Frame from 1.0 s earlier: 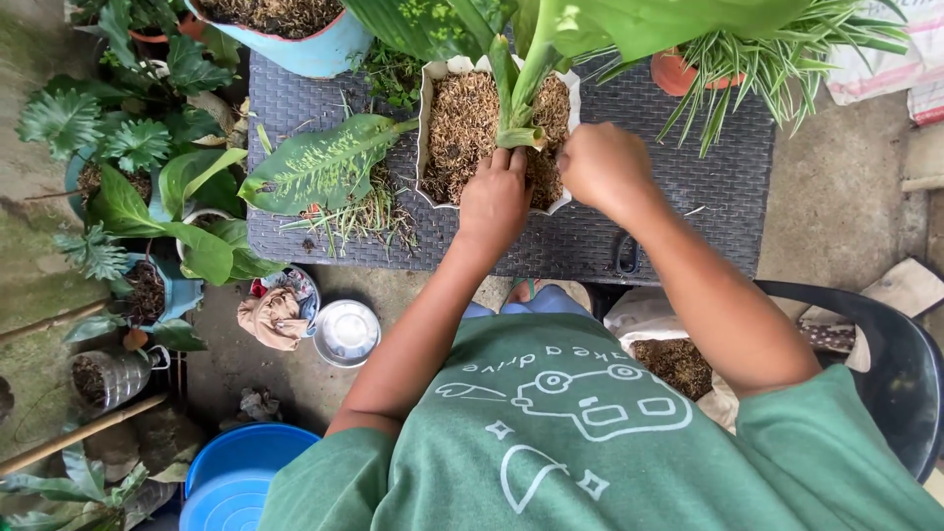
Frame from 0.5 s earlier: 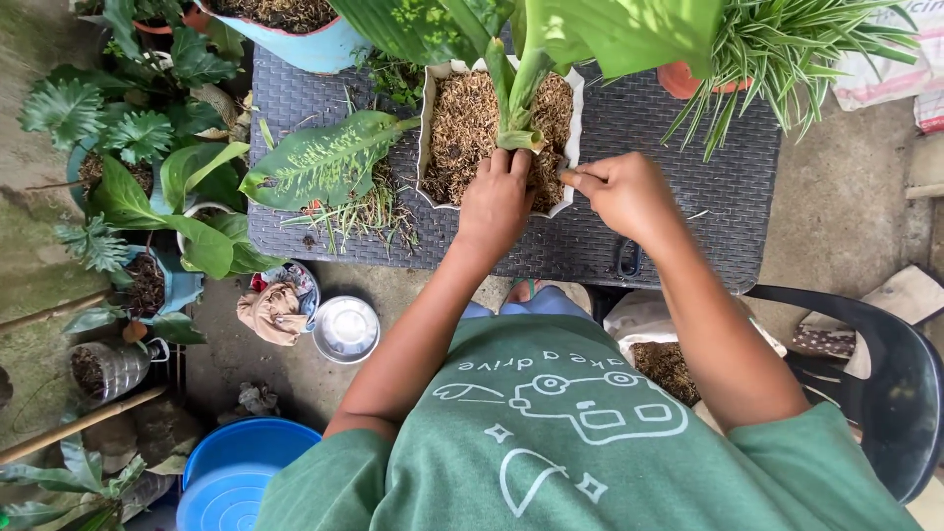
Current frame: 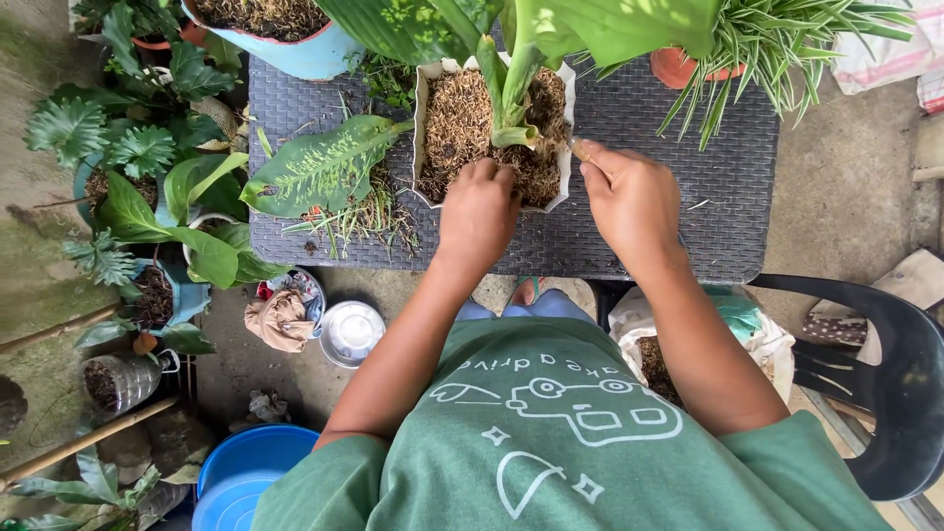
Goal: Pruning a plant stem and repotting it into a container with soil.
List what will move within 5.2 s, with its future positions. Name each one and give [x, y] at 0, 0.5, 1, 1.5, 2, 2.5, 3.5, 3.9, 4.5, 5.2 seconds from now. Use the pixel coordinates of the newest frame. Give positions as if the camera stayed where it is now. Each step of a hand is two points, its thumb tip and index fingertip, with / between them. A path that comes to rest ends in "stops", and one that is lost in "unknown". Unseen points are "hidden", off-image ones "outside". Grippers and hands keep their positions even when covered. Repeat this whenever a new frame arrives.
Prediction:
small trowel with wooden handle: [569, 145] [562, 151] [573, 132] [567, 155] [577, 120] [577, 164] [496, 192] [493, 152] [480, 168] [493, 200]
left hand: [514, 198]/[508, 171] [522, 190]/[514, 174] [524, 184]/[517, 170] [524, 179]/[513, 174] [492, 159]/[486, 153] [447, 145]/[451, 135] [473, 151]/[475, 112] [459, 124]/[468, 92] [453, 123]/[462, 95] [455, 116]/[461, 94]
right hand: [584, 164]/[584, 142] [589, 181]/[584, 161] [581, 147]/[572, 140] [591, 173]/[575, 165] [598, 130]/[585, 120] [597, 172]/[587, 159] [490, 193]/[497, 187] [484, 174]/[496, 155] [488, 196]/[486, 166] [497, 212]/[491, 189]

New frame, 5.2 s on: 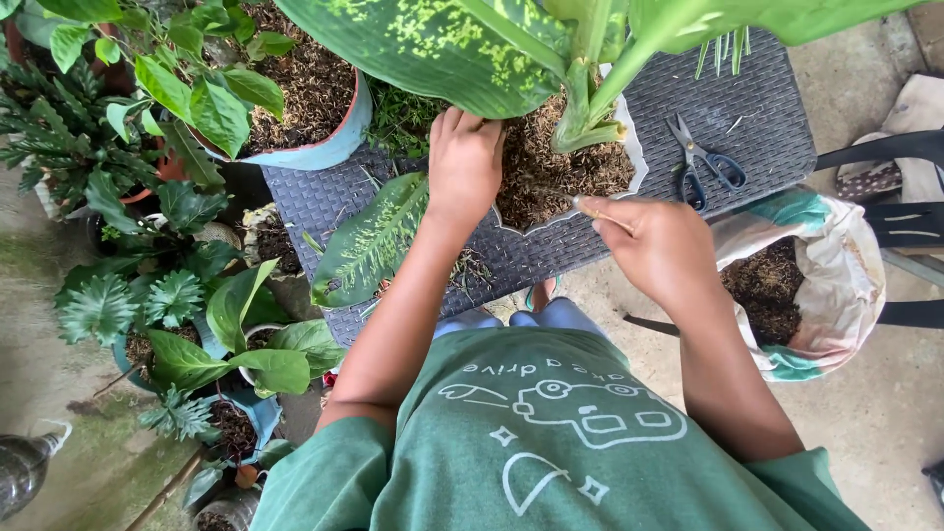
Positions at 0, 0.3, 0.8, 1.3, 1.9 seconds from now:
small trowel with wooden handle: [583, 205] [576, 197] [617, 215] [713, 166] [653, 183]
left hand: [501, 144]/[500, 121] [548, 191]/[548, 168] [529, 174]/[523, 154] [533, 188]/[526, 189] [561, 146]/[525, 122]
right hand: [596, 215]/[580, 196] [595, 215]/[584, 189] [625, 242]/[628, 213] [708, 194]/[699, 196] [650, 129]/[653, 123]

